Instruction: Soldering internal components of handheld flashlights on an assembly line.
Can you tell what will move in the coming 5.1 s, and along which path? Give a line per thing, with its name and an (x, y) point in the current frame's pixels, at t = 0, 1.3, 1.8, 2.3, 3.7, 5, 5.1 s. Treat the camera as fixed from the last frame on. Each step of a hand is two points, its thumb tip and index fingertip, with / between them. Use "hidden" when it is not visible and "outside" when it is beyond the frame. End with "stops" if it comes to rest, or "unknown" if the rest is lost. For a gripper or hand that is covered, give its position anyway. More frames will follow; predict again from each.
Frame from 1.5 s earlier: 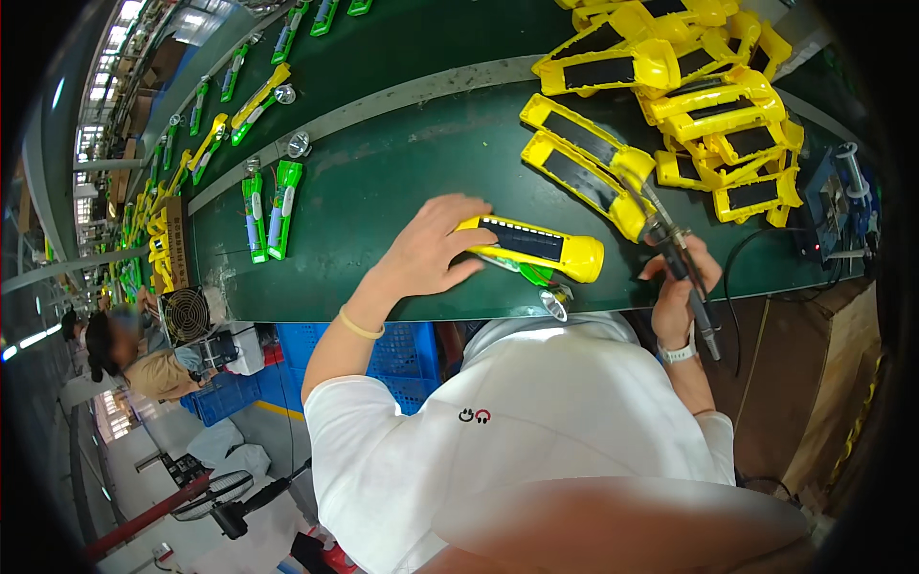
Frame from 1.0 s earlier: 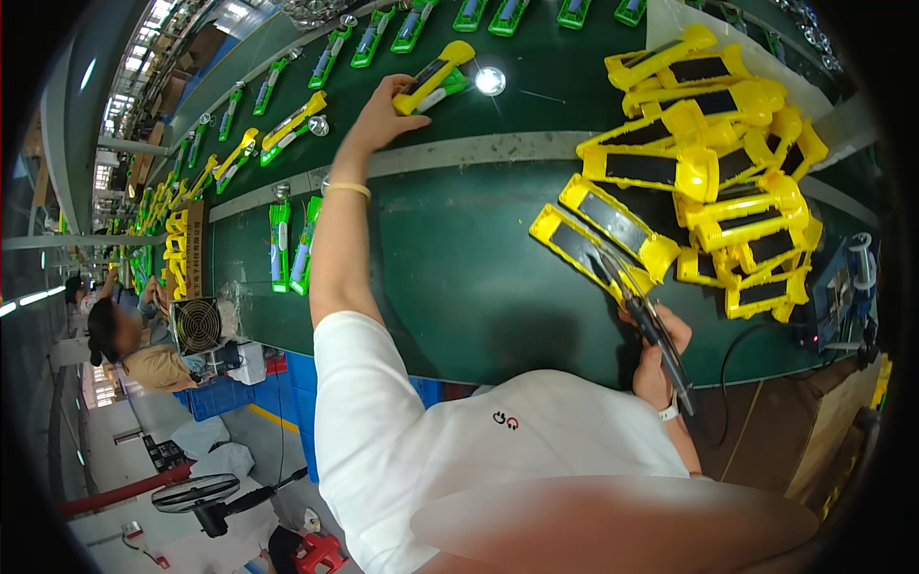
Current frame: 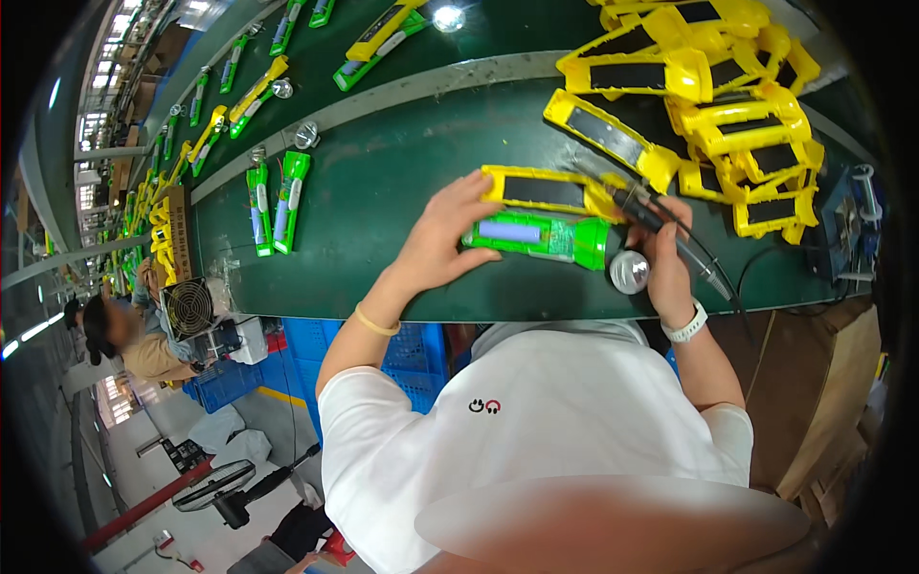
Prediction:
soldering iron with gray handle: (663, 227) (647, 253) (660, 252) (662, 254) (693, 243) (703, 237) (703, 237)
green flashlight body with circuit board: (538, 237) (542, 220) (539, 220) (532, 217) (542, 216) (523, 211) (522, 213)
left hand: (493, 256)/(498, 204) (528, 227)/(531, 218) (529, 226)/(530, 217) (520, 247)/(517, 234) (559, 216)/(548, 197) (559, 194)/(563, 187) (559, 196)/(563, 189)
right hand: (664, 223)/(651, 204) (625, 251)/(644, 239) (638, 246)/(653, 237) (640, 250)/(654, 238) (693, 235)/(696, 231) (701, 229)/(705, 225) (696, 227)/(703, 223)

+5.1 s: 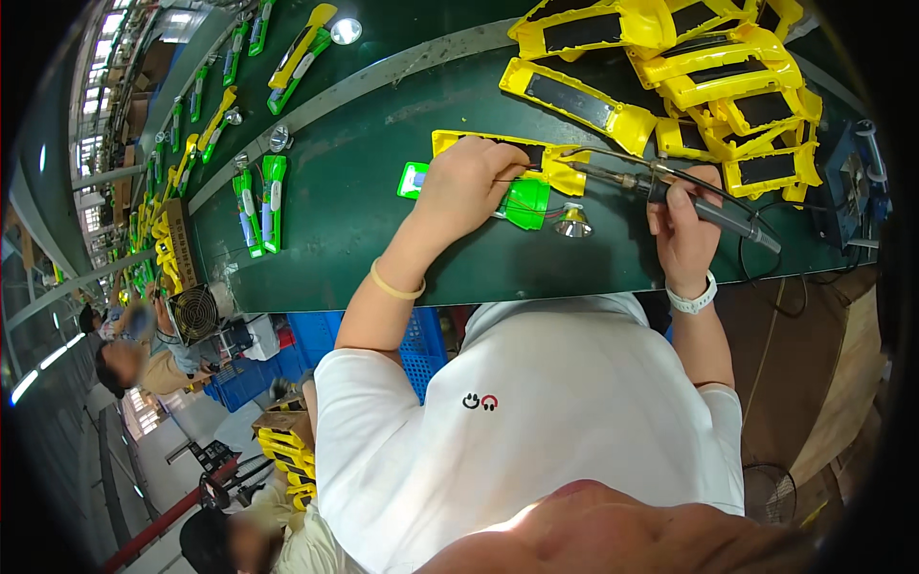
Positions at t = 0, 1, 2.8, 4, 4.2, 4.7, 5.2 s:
soldering iron with gray handle: (682, 199) (652, 164) (670, 213) (683, 209) (683, 206) (681, 204) (684, 185)
yellow flashlight shell with solar panel: (511, 154) (518, 154) (548, 168) (548, 168) (548, 168) (548, 168) (558, 167)
green flashlight body with circuit board: (477, 192) (482, 190) (518, 199) stops
right hand: (672, 189)/(682, 183) (624, 156)/(637, 141) (644, 212)/(656, 202) (657, 204)/(673, 194) (655, 203)/(670, 193) (652, 202)/(665, 193) (663, 178)/(671, 166)

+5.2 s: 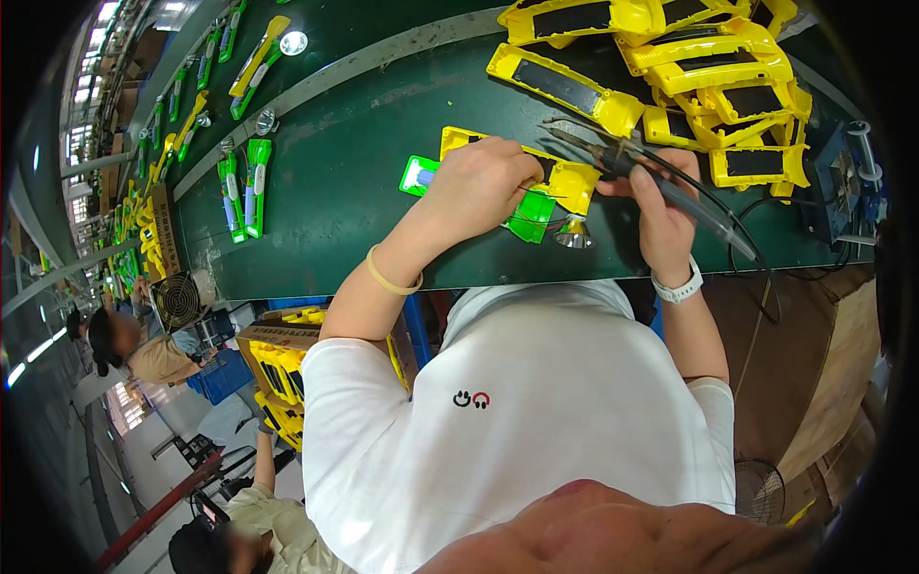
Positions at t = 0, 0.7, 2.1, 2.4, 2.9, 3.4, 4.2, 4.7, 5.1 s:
soldering iron with gray handle: (661, 182) (652, 178) (588, 181) (590, 172) (660, 162) (660, 161) (657, 157) (651, 166) (691, 176)
yellow flashlight shell with solar panel: (523, 162) (525, 161) (510, 155) (510, 155) (510, 155) (524, 158) outside stops
yellow flashlight shell with solar panel: (563, 88) (563, 88) (563, 88) (563, 88) (563, 88) (563, 88) (554, 86) (548, 109) (526, 119)
green flashlight body with circuit board: hidden hidden hidden hidden hidden hidden outside (413, 35) (523, 168)
left hand: (523, 186)/(531, 179) (528, 185)/(536, 180) (461, 158)/(464, 153) (463, 155)/(467, 152) (462, 155)/(470, 148) (478, 138)/(487, 122) outside (379, 65)/(377, 26) (483, 174)/(481, 130)
right hand: (638, 175)/(647, 162) (626, 168)/(635, 157) (553, 177)/(574, 168) (562, 169)/(582, 161) (650, 157)/(657, 133) (650, 157)/(654, 138) (660, 169)/(659, 155) (644, 174)/(643, 155) (694, 174)/(687, 155)

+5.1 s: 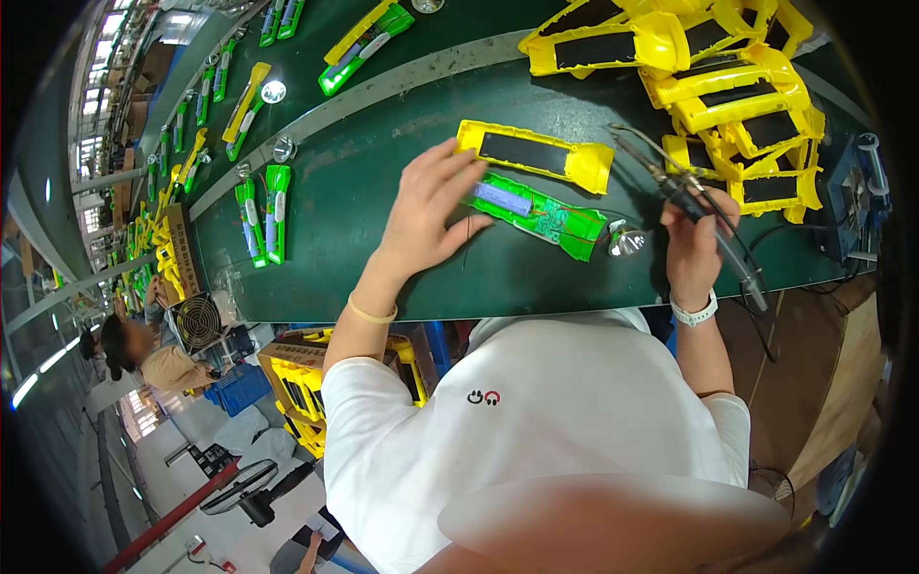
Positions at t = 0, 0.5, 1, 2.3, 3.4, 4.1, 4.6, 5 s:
soldering iron with gray handle: (704, 218) (664, 272) (659, 278) (656, 273) (668, 271) (667, 273) (659, 267) (687, 270)
green flashlight body with circuit board: (531, 212) (543, 217) (554, 214) stops
left hand: (490, 217)/(487, 173) (533, 227)/(536, 217) (532, 227)/(534, 216) (517, 231)/(536, 223) (526, 227)/(530, 209) (522, 225)/(541, 216) (520, 222)/(545, 214) (523, 219)/(548, 212)
right hand: (707, 217)/(700, 194) (656, 268)/(673, 258) (636, 267)/(658, 259) (629, 268)/(654, 256) (654, 263)/(670, 254) (648, 263)/(665, 254) (631, 260)/(651, 251) (679, 266)/(689, 252)

